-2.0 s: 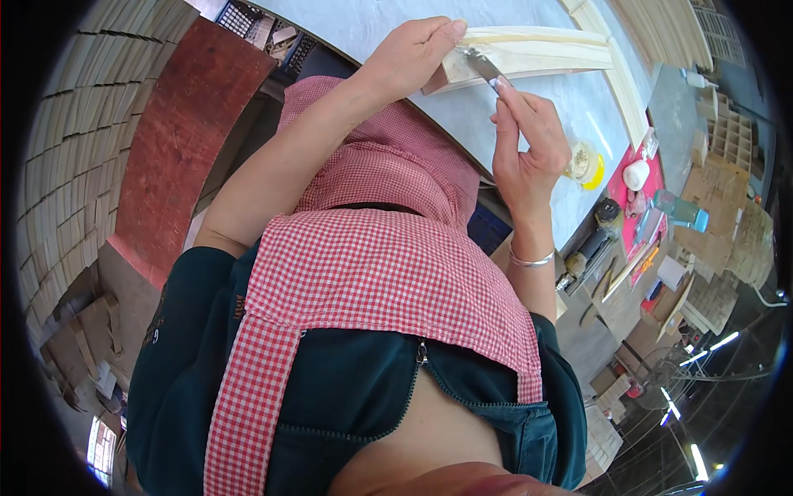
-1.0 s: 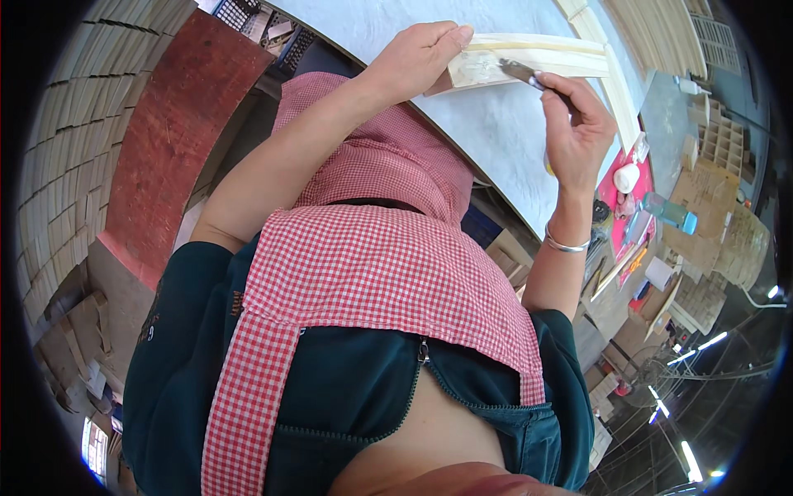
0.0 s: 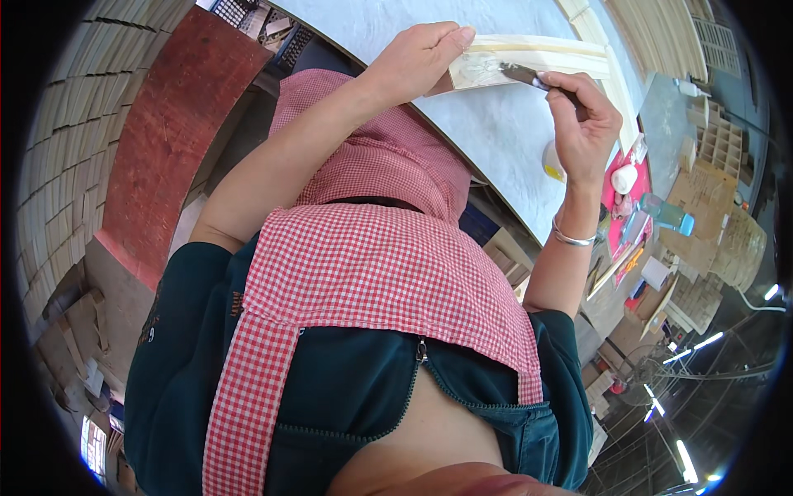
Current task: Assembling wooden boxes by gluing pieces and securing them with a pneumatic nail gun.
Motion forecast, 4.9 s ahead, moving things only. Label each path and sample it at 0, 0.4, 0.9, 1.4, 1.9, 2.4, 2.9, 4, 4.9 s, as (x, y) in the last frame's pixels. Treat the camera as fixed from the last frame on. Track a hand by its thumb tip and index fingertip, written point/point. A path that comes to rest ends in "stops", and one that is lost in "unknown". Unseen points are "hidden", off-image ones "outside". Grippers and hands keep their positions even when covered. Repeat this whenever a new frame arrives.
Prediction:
thin metal putty blade: (518, 79) (509, 77) (537, 72) (532, 83) (518, 92) (491, 97) (506, 89) (507, 93) (507, 122)
left hand: (468, 34)/(468, 54) (468, 36)/(463, 60) (467, 38)/(457, 67) (460, 35)/(450, 64) (461, 42)/(452, 70) (464, 44)/(454, 70) unknown

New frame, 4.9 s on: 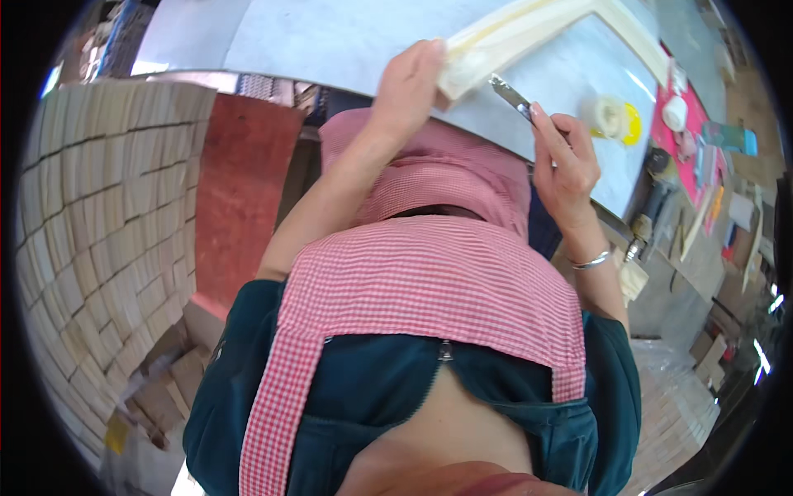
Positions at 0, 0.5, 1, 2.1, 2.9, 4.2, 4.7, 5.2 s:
rectangular wooden box frame: (511, 37) (489, 43) (486, 45) (495, 37) (469, 37) (498, 48) (498, 49) (491, 48)
thin metal putty blade: (512, 98) (634, 133) (623, 135) (654, 112) (684, 96) hidden hidden hidden
yellow jar lid: (631, 123) (631, 123) (631, 123) (631, 123) (631, 123) (623, 120) (631, 121) (599, 108)
left hand: (435, 47)/(446, 66) (414, 48)/(414, 54) (407, 44)/(419, 62) (401, 49)/(412, 67) (368, 66)/(381, 72) (423, 42)/(439, 58) (429, 42)/(444, 63) (428, 44)/(444, 64)
right hand: (538, 130)/(532, 106) (632, 148)/(641, 140) (623, 152)/(635, 144) (651, 125)/(663, 114) (683, 105)/(689, 100) (615, 130)/(631, 107) (624, 133)/(633, 95) (588, 114)/(599, 82)

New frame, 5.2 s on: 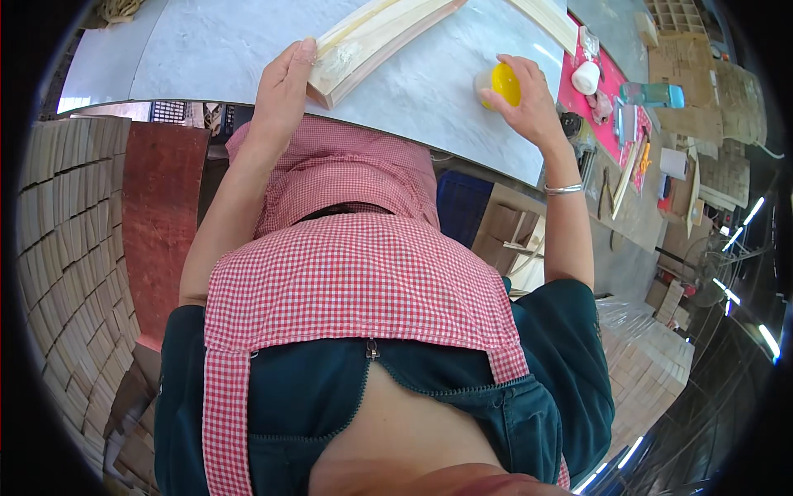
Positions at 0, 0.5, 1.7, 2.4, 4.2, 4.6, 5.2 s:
rectangular wooden box frame: (377, 37) (403, 29) (404, 26) (337, 26) (332, 54) (304, 57) (334, 45)
yellow jar lid: (504, 84) (501, 87) (512, 88) (512, 88) (613, 29) stops
small plastic putty jar: (487, 88) (487, 88) (487, 88) (487, 88) (610, 34) stops
left hand: (311, 42)/(330, 60) (322, 44)/(334, 67) (327, 42)/(334, 72) (245, 55)/(268, 66) (357, 95)/(359, 54) (325, 85)/(336, 58) (343, 76)/(360, 58)
right hand: (492, 92)/(504, 59) (479, 81)/(499, 46) (380, 72)/(380, 31) (391, 97)/(396, 65) (544, 25)/(548, 14) (611, 59)/(616, 57) (569, 64)/(591, 81)

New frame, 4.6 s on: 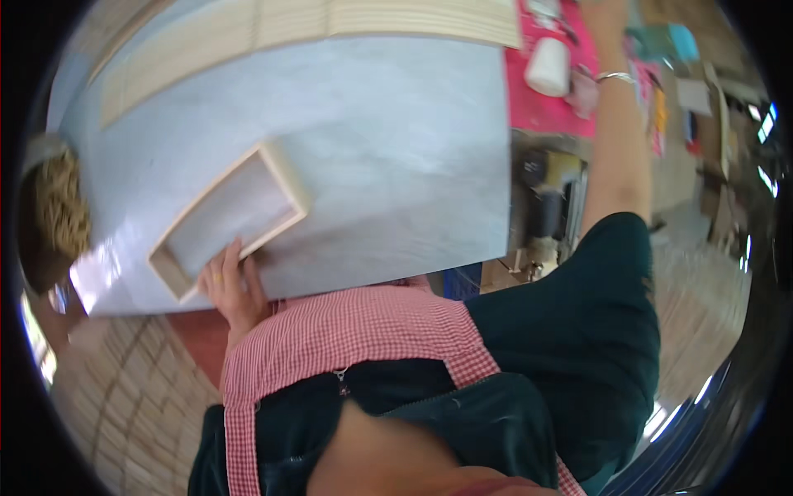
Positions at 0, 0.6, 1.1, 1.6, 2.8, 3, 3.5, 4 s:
rectangular wooden box frame: (229, 221) (246, 197) (261, 191) stops
white glue bottle with red nozzle: (548, 66) (583, 73) (363, 269) (205, 299) (185, 247) (214, 240) (351, 212) (432, 212)
left hand: (253, 254)/(245, 234) (262, 241)/(262, 225) (290, 236)/(284, 218) (310, 251)/(292, 227) (314, 254)/(293, 230) (314, 254)/(292, 230) (309, 251)/(289, 227) (307, 249)/(286, 229)
right hand: (613, 18)/(618, 12) (550, 59)/(589, 69) (439, 187)/(490, 139) (231, 256)/(238, 212) (207, 208)/(213, 165) (237, 198)/(254, 153) (373, 178)/(430, 143) (451, 183)/(502, 166)

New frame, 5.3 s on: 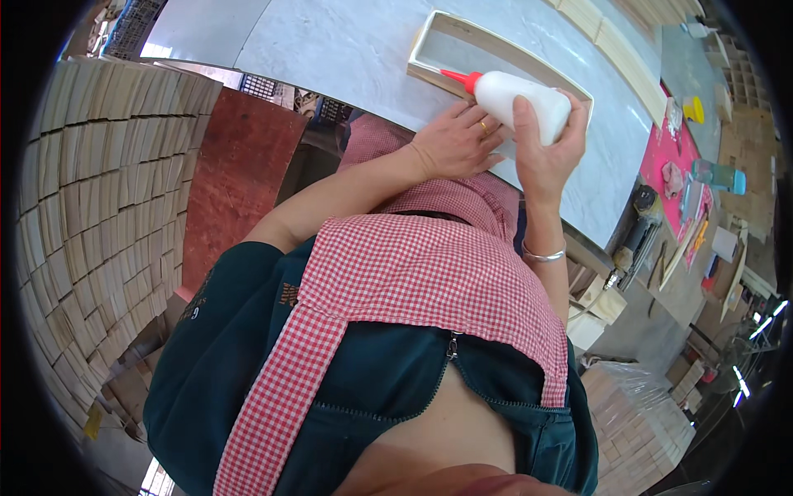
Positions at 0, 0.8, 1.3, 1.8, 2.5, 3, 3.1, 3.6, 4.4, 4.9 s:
rectangular wooden box frame: (502, 72) (502, 72) (502, 72) (502, 72) (502, 72) (502, 72) (502, 72) (502, 72) (476, 94) (469, 96)
white glue bottle with red nozzle: (520, 104) (619, 192) (663, 181) (666, 168) (669, 155) stops
thin rectangular wooden panel: hidden (590, 327) (590, 327) (590, 327) (578, 330) (584, 332) (588, 338) (591, 110) (487, 63) (490, 68)
left hand: (499, 153)/(505, 128) (494, 150)/(500, 125) (481, 151)/(489, 126) (465, 144)/(475, 120) (472, 137)/(482, 114) (484, 145)/(496, 122) (484, 143)/(497, 120) (449, 113)/(445, 94) (412, 69)/(404, 57) (406, 68)/(400, 57)
right hand: (517, 103)/(553, 92) (621, 189)/(640, 192) (658, 185)/(671, 196) (673, 150)/(670, 159) (576, 317)/(555, 335) (581, 318)/(567, 331) (585, 323)/(571, 336) (593, 190)/(630, 149) (542, 114)/(544, 57) (541, 110)/(553, 62)

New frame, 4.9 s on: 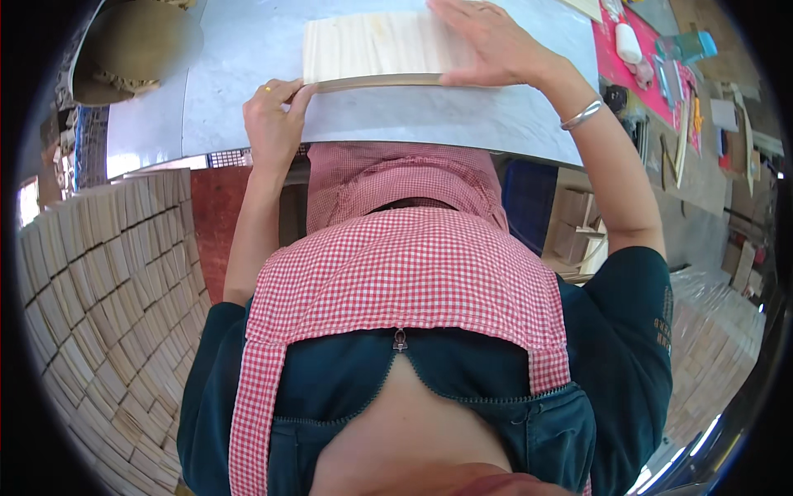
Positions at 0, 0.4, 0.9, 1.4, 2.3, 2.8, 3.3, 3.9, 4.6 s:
rectangular wooden box frame: (382, 82) (410, 79) (412, 80) (503, 84) stops
thin rectangular wooden panel: (387, 47) (411, 46) (409, 46) (432, 44) (413, 44) (415, 48) (408, 57) (405, 61) (412, 62)
yellow pneumatic nail gun: (628, 122) (628, 122) (628, 122) (628, 122) (628, 122) (628, 122) (627, 117) (641, 116) (592, 109)
left hand: (312, 88)/(303, 81) (305, 90)/(296, 84) (298, 95)/(289, 90) (358, 80)/(340, 60) (467, 88)/(464, 56) (475, 80)/(470, 53) (484, 83)/(475, 48) (498, 79)/(487, 44) (501, 78)/(493, 42)
right hand: (458, 60)/(447, 9) (520, 87)/(524, 85) (508, 87)/(513, 90) (514, 53)/(514, 45) (506, 46)/(510, 41) (512, 91)/(510, 90) (611, 129)/(634, 118) (628, 136)/(633, 142) (572, 134)/(582, 148)

